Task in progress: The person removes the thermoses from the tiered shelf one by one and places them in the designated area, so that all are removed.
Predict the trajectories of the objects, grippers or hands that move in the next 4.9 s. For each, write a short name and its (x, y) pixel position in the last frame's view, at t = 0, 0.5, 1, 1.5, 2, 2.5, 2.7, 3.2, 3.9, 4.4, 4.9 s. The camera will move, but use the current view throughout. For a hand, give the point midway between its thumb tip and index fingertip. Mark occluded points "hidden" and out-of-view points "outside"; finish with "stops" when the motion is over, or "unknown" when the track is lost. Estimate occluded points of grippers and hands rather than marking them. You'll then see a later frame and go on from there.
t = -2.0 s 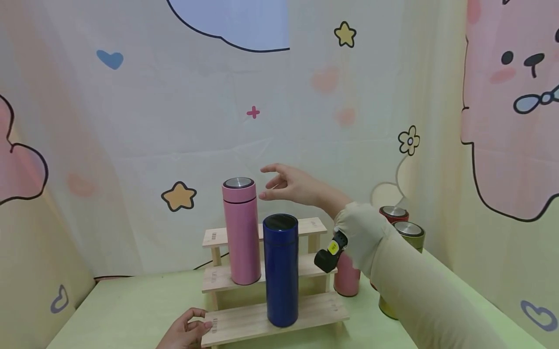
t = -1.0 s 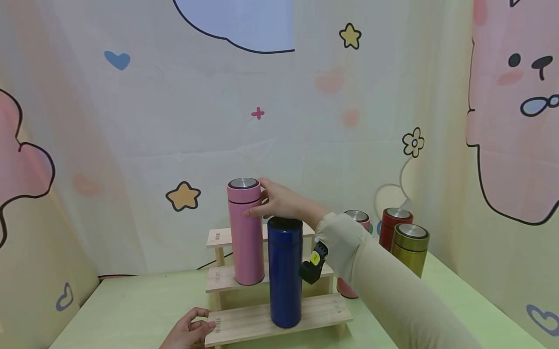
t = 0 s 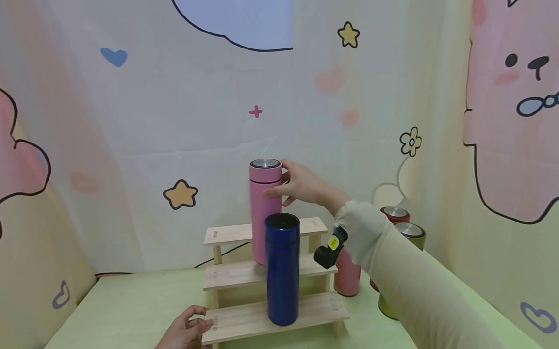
pink thermos with steel top: (265, 211) (280, 200) (305, 199) (329, 203) (352, 215) (365, 235) (367, 242) (366, 257) (365, 274) stops
right hand: (270, 182) (284, 174) (306, 171) (329, 174) (351, 183) (363, 202) (365, 212) (365, 227) (365, 244) stops

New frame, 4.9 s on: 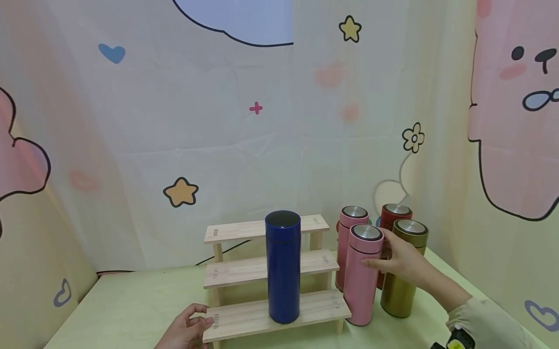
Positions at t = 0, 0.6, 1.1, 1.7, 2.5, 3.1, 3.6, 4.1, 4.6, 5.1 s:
dark blue thermos: (284, 268) (284, 268) (284, 268) (284, 268) (284, 268) (284, 268) (283, 268) (284, 267) (294, 266) (313, 266)
right hand: (363, 241) (365, 227) (363, 211) (342, 202) (301, 213) (288, 218) (284, 226) (286, 225) (296, 223) (315, 224)

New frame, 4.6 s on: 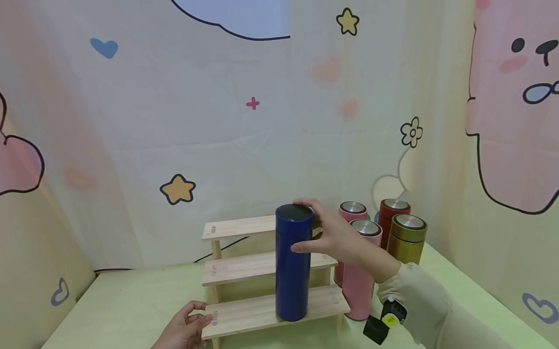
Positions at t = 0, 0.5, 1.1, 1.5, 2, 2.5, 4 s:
dark blue thermos: (293, 263) (311, 263) (341, 266) (360, 274) (385, 284) (393, 294) (396, 293)
right hand: (294, 220) (313, 221) (340, 222) (357, 228) (381, 239) (392, 248) (396, 249)

